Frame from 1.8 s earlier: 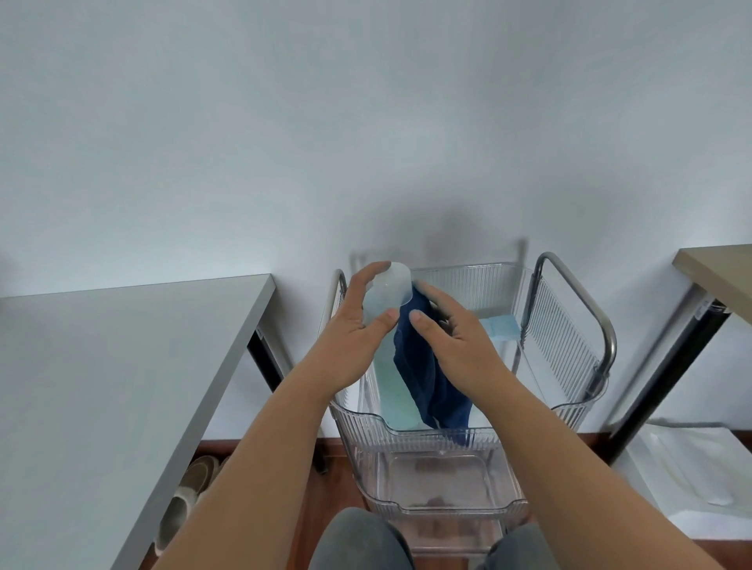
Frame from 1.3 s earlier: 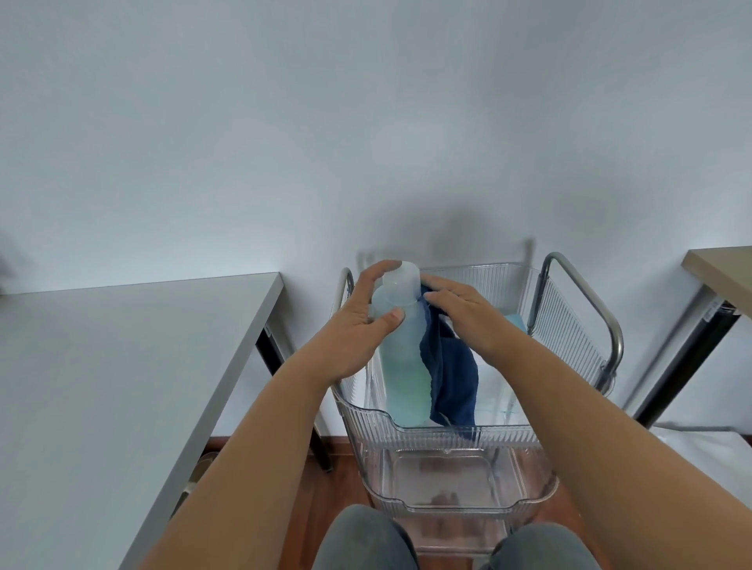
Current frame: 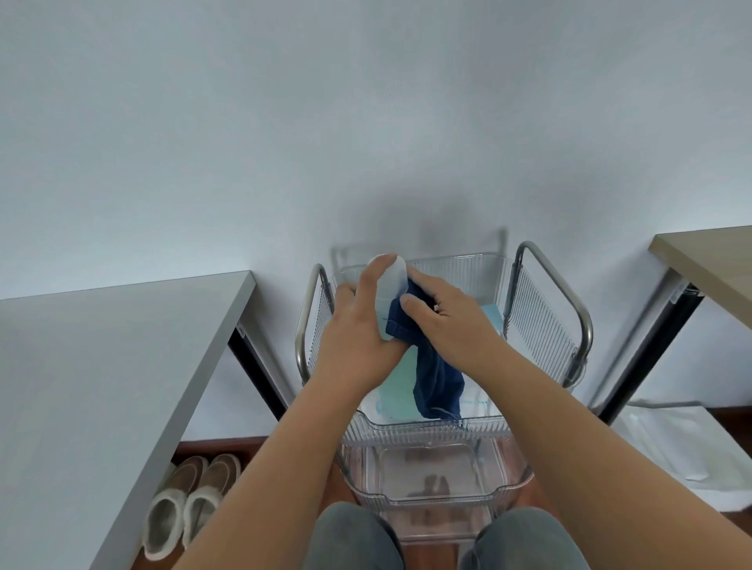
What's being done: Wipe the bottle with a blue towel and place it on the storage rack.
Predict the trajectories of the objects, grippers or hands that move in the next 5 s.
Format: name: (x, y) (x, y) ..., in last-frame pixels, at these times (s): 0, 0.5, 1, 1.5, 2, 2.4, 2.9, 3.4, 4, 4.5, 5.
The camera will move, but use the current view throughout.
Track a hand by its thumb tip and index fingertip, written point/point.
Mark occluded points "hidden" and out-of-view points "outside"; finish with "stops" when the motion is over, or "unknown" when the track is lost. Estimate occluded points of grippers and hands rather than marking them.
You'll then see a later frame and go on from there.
translucent bottle of green liquid: (395, 348) (399, 339) (396, 341) (389, 340) (384, 340) (386, 338) (382, 340) (381, 340) (374, 341) (375, 334) (372, 343)
left hand: (417, 323)/(394, 256) (411, 336)/(401, 257) (424, 326)/(391, 255) (421, 334)/(380, 259) (407, 337)/(377, 258) (415, 321)/(371, 253) (400, 337)/(373, 256) (410, 324)/(370, 259) (394, 338)/(371, 261) (405, 327)/(364, 257) (398, 326)/(365, 259)
right hand: (406, 295)/(386, 279) (416, 289)/(389, 270) (413, 297)/(399, 269) (398, 298)/(383, 268) (401, 294)/(378, 272) (394, 293)/(390, 265) (396, 291)/(373, 273) (388, 294)/(377, 288) (385, 291)/(370, 270) stops

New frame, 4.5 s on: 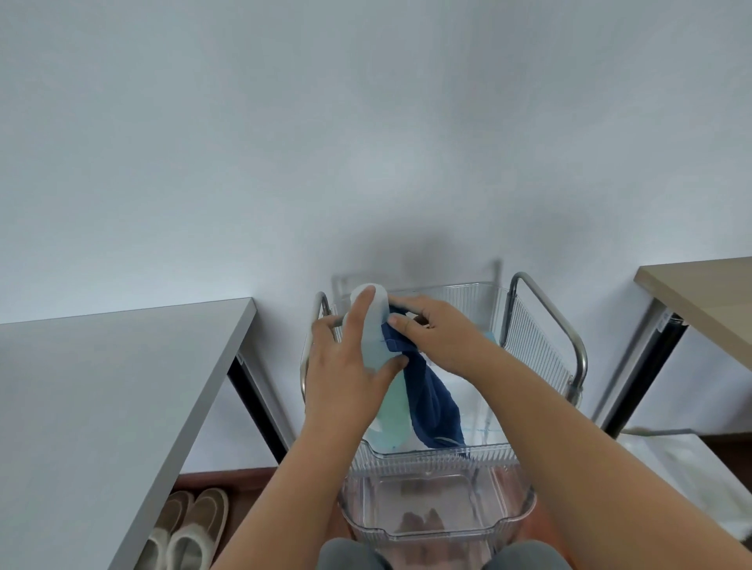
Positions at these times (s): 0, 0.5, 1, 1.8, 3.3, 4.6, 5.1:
translucent bottle of green liquid: (381, 362) (378, 370) (379, 369) (381, 372) (385, 371) (381, 379) (379, 377)
left hand: (409, 355)/(371, 288) (403, 354)/(371, 289) (411, 358)/(374, 284) (391, 367)/(382, 291) (389, 320)/(369, 287) (405, 298)/(359, 267) (390, 312)/(386, 285)
right hand: (389, 314)/(369, 301) (388, 315)/(371, 299) (386, 313)/(367, 303) (399, 313)/(378, 301) (407, 310)/(392, 300) (399, 316)/(388, 311) (397, 316)/(388, 307)

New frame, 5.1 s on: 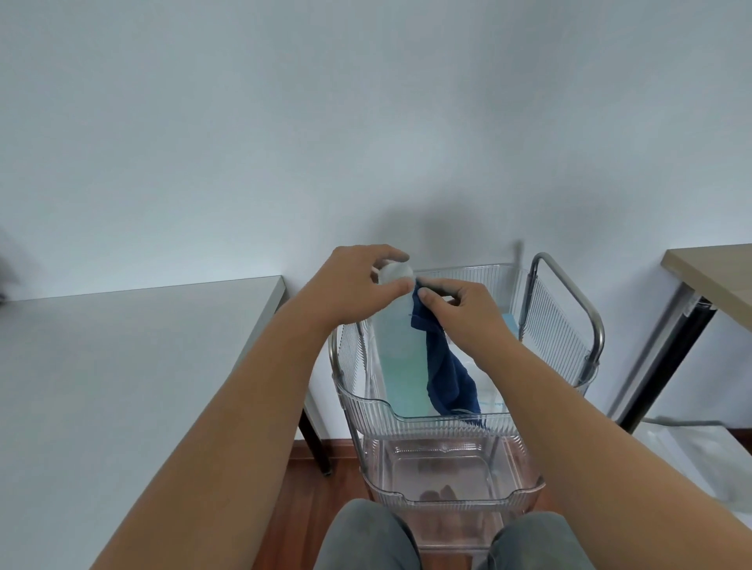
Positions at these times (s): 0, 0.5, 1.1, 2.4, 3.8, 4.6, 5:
translucent bottle of green liquid: (402, 343) (404, 345) (382, 337) (395, 275) (402, 246) (377, 250) (376, 262)
blue towel: (444, 360) (448, 362) (441, 368) (444, 325) (453, 296) (436, 325) (455, 323)
left hand: (414, 282)/(410, 258) (418, 271)/(406, 257) (406, 300)/(352, 287) (379, 215)/(350, 221) (430, 266)/(381, 236) (406, 271)/(378, 247) (397, 265)/(368, 250)
right hand: (420, 288)/(411, 279) (421, 287)/(407, 281) (398, 346)/(406, 310) (417, 350)/(437, 269) (424, 338)/(458, 249) (423, 369)/(435, 249) (425, 344)/(466, 272)

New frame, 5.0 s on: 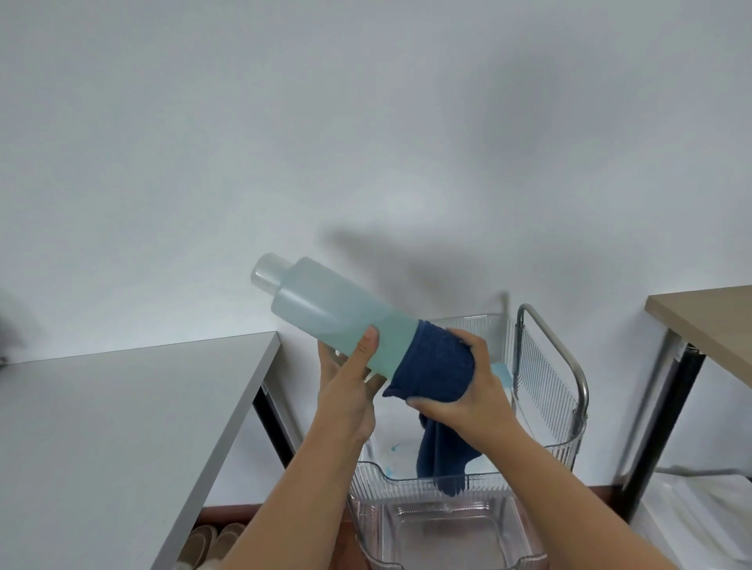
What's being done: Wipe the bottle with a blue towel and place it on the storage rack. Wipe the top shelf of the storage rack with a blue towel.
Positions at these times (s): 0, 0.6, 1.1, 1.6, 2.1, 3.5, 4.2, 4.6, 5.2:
translucent bottle of green liquid: (358, 324) (336, 343) (339, 332) (369, 318) (389, 322) (509, 351) stops
blue towel: (436, 382) (430, 368) (435, 363) (468, 410) (472, 427) (444, 445) (445, 360) (422, 372) (420, 447)
left hand: (377, 328)/(352, 312) (351, 329)/(335, 333) (358, 325)/(317, 318) (409, 339)/(357, 305) (430, 346)/(376, 317) (462, 383)/(462, 352) (379, 358)/(376, 355) (348, 358)/(351, 343) (367, 388)/(367, 360)
right hand: (407, 405)/(444, 332) (415, 373)/(439, 326) (421, 349)/(420, 307) (430, 306)/(422, 328) (469, 370)/(466, 392) (440, 421)/(438, 436) (496, 276)/(480, 275) (490, 309)/(475, 309) (467, 416)/(476, 422)

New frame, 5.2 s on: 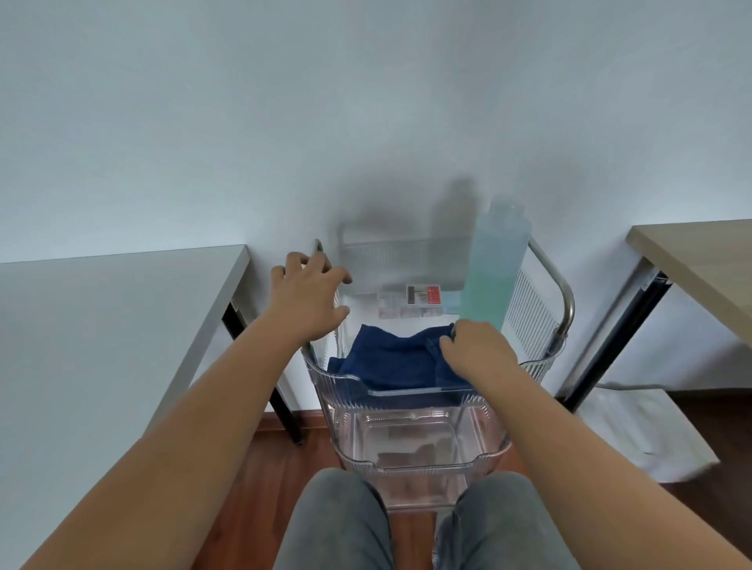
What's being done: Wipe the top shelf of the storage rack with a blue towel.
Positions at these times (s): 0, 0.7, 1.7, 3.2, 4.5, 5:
blue towel: (399, 362) (357, 360) (396, 381) (419, 359) (424, 379) (438, 383)
left hand: (349, 304)/(350, 276) (353, 288)/(350, 273) (339, 282)/(350, 276) (351, 282)/(354, 271) (333, 273)/(348, 269) (333, 274)/(348, 271)
right hand: (449, 334)/(457, 340) (360, 372)/(357, 352) (421, 369)/(401, 380) (404, 349)/(403, 346) (398, 368)/(414, 364) (435, 384)/(428, 374)

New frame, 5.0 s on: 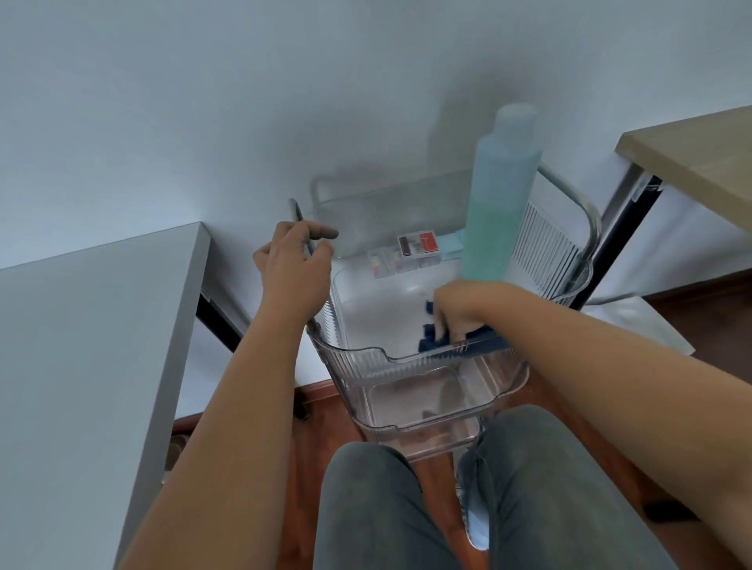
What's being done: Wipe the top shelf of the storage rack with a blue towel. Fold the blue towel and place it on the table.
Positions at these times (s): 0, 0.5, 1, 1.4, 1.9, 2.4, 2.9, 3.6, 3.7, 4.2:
blue towel: (454, 336) (419, 322) (375, 343) (409, 322) (390, 293) (391, 256) (330, 186) outside outside outside
left hand: (321, 239)/(338, 232) (321, 238)/(340, 232) (319, 240)/(340, 236) (323, 246)/(338, 242) (375, 202)/(381, 217) (359, 92)/(344, 128) outside unknown
right hand: (452, 339)/(440, 329) (406, 297)/(402, 295) (352, 335)/(354, 335) (386, 298)/(381, 295) (397, 242)/(392, 230) (425, 198)/(421, 176) (390, 187)/(403, 191) outside outside outside

